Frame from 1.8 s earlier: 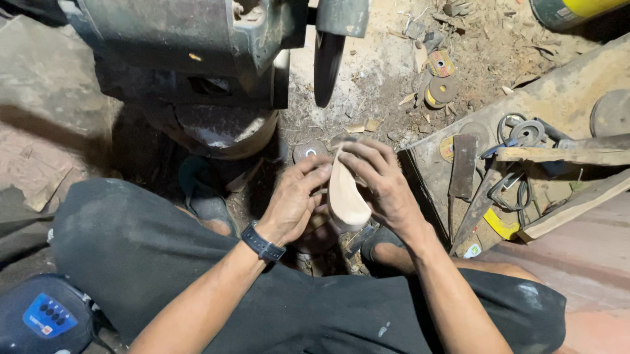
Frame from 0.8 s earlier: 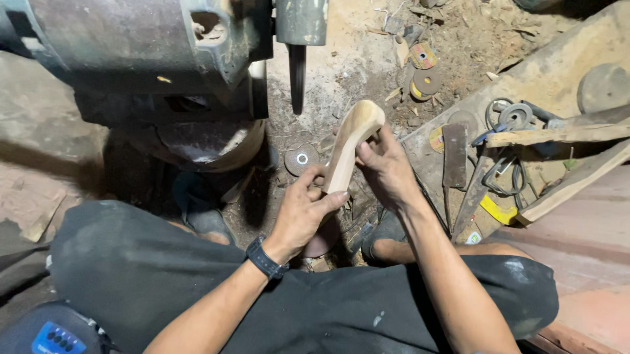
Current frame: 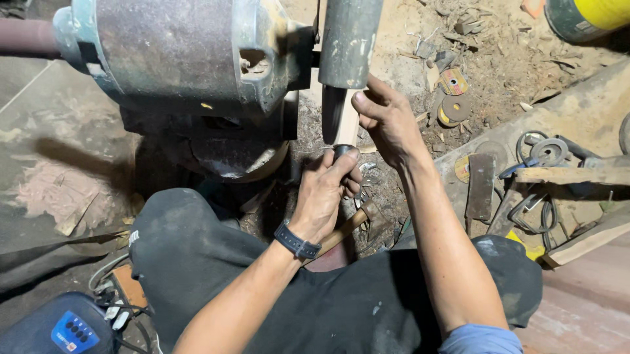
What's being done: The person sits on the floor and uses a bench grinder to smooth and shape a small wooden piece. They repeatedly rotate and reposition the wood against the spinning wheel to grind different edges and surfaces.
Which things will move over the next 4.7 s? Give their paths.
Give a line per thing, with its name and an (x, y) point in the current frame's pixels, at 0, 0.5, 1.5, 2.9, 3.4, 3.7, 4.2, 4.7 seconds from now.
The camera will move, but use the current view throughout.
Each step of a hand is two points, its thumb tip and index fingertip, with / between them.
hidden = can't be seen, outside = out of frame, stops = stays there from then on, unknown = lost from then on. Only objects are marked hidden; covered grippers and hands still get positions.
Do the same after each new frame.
curved wooden handle with black ferrule: (348, 116) (346, 111) (339, 131) (347, 173) (364, 174) (366, 178) (353, 180) (340, 214)
left hand: (352, 156)/(359, 162) (349, 138)/(354, 144) (335, 174)/(342, 179) (319, 220)/(327, 234) (324, 209)/(332, 204) (330, 213)/(337, 206) (315, 193)/(316, 183) (321, 196)/(327, 182)
right hand: (354, 98)/(349, 72) (352, 92)/(345, 66) (339, 125)/(346, 91) (357, 168)/(362, 140) (382, 170)/(385, 142) (385, 175)/(388, 143) (374, 184)/(393, 146) (345, 228)/(338, 203)

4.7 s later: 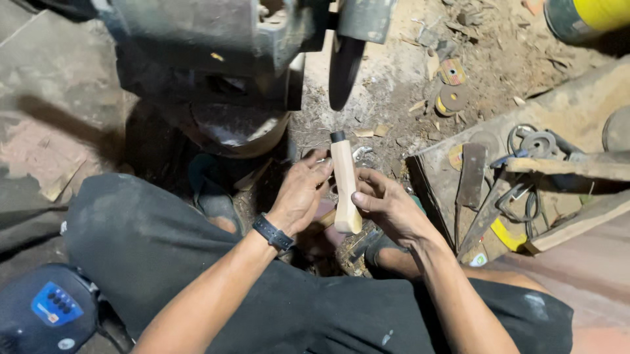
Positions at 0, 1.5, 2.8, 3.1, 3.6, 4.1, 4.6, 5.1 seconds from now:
curved wooden handle with black ferrule: (345, 185) (372, 95) (358, 91) stops
left hand: (327, 166)/(332, 154) (357, 142)/(357, 130) (350, 129)/(349, 122) (349, 129)/(349, 125) (348, 131)/(350, 124) (351, 130)/(349, 126) (349, 129)/(351, 126) (349, 129)/(349, 117)
right hand: (352, 196)/(344, 173) (379, 116)/(375, 89) (363, 102)/(357, 77) (363, 102)/(357, 78) (366, 101)/(362, 79) (366, 96)/(362, 70) (363, 94)/(361, 69) (362, 96)/(357, 73)

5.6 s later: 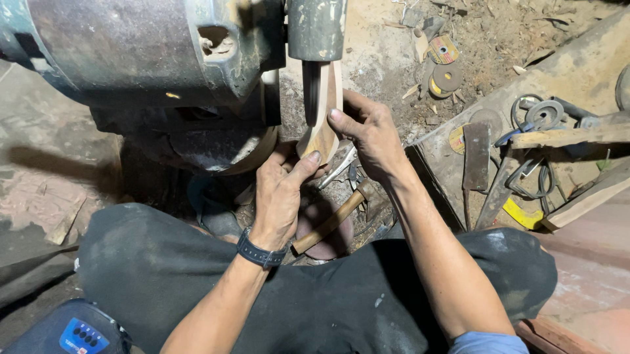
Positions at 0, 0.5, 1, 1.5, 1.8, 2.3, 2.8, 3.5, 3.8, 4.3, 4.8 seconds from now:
curved wooden handle with black ferrule: (326, 112) (325, 122) (325, 133) (331, 154) (337, 125) (330, 104) (329, 109) (326, 134) (329, 151) (354, 166) (336, 189)
left hand: (315, 154)/(315, 140) (313, 167)/(316, 149) (311, 178)/(313, 171) (316, 201)/(316, 181) (325, 176)/(321, 158) (318, 146)/(323, 134) (316, 151)/(321, 140) (312, 175)/(319, 173) (314, 194)/(320, 180) (310, 179)/(303, 171) (332, 200)/(337, 175)
right hand: (330, 117)/(325, 93) (329, 131)/(324, 107) (328, 142)/(322, 119) (337, 166)/(335, 137) (342, 147)/(338, 114) (335, 116)/(332, 85) (330, 122)/(328, 92) (328, 150)/(325, 121) (330, 167)/(332, 132) (349, 187)/(376, 153) (365, 178)/(365, 149)

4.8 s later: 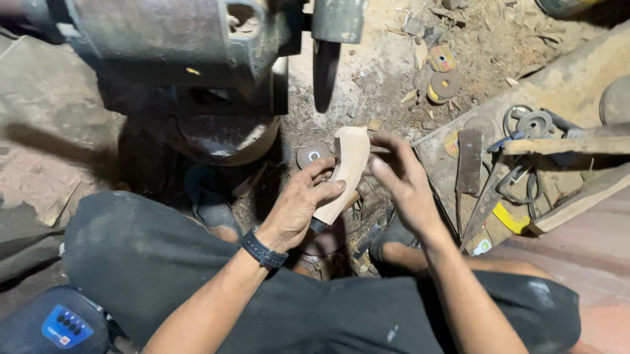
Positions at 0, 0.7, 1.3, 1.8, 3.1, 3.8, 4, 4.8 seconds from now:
curved wooden handle with black ferrule: (345, 175) (359, 144) (340, 139) (341, 134) (365, 91) (352, 84) stops
left hand: (342, 184)/(346, 161) (335, 180)/(350, 161) (313, 159)/(305, 147) (290, 147)/(312, 140) (341, 142)/(342, 141) (330, 127)/(332, 133) stops
right hand: (374, 164)/(374, 138) (380, 122)/(372, 101) (371, 129)/(369, 111) (377, 131)/(369, 107) (362, 125)/(368, 96) (346, 115)/(354, 87) stops

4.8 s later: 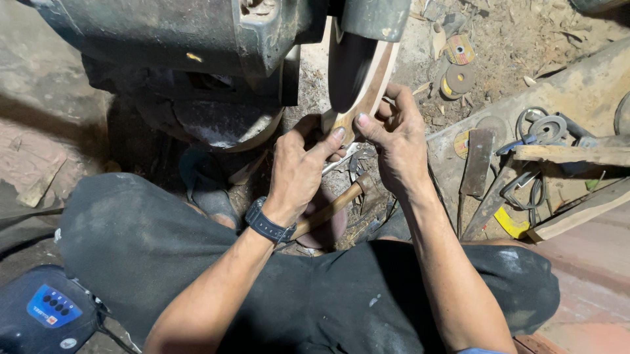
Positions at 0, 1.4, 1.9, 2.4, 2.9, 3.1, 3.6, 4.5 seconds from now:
curved wooden handle with black ferrule: (368, 90) (367, 92) (367, 88) (371, 94) (364, 98) (364, 102) (365, 93) (367, 90)
left hand: (340, 132)/(343, 135) (338, 133)/(338, 131) (333, 135)/(336, 128) (340, 138)/(340, 138) (331, 140)/(334, 135) (332, 146)/(332, 143) (338, 135)/(337, 126) (343, 133)/(341, 126)
right hand: (357, 117)/(371, 87) (354, 119)/(367, 91) (355, 122)/(366, 92) (361, 120)/(372, 93) (350, 125)/(362, 98) (354, 133)/(363, 110) (355, 118)/(362, 95) (361, 115)/(366, 89)

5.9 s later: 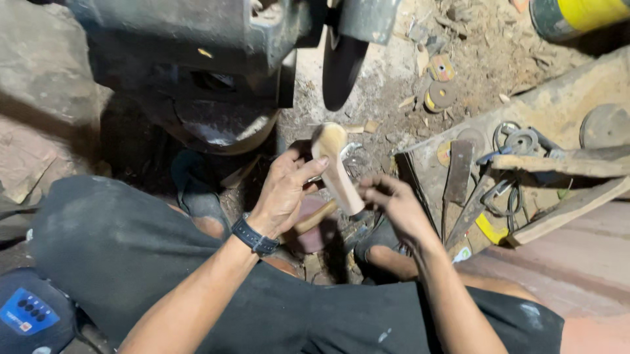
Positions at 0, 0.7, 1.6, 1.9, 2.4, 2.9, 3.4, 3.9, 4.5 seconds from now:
curved wooden handle with black ferrule: (336, 171) (349, 182) (368, 116) (366, 109) (374, 99) (382, 91) (383, 84) (376, 102) (367, 106)
left hand: (321, 162)/(321, 155) (341, 151)/(357, 148) (380, 139)/(381, 136) (381, 132)/(380, 128) (398, 125)/(386, 102) (414, 117)/(407, 91) (417, 113)/(412, 101) (400, 126)/(396, 114) (382, 135)/(384, 129)
right hand: (366, 192)/(358, 184) (378, 172)/(357, 146) (376, 111)/(371, 91) (373, 103)/(369, 80) (379, 96)/(371, 72) (387, 86)/(376, 65) (388, 81)/(374, 63) (380, 93)/(371, 70) (372, 98)/(370, 74)

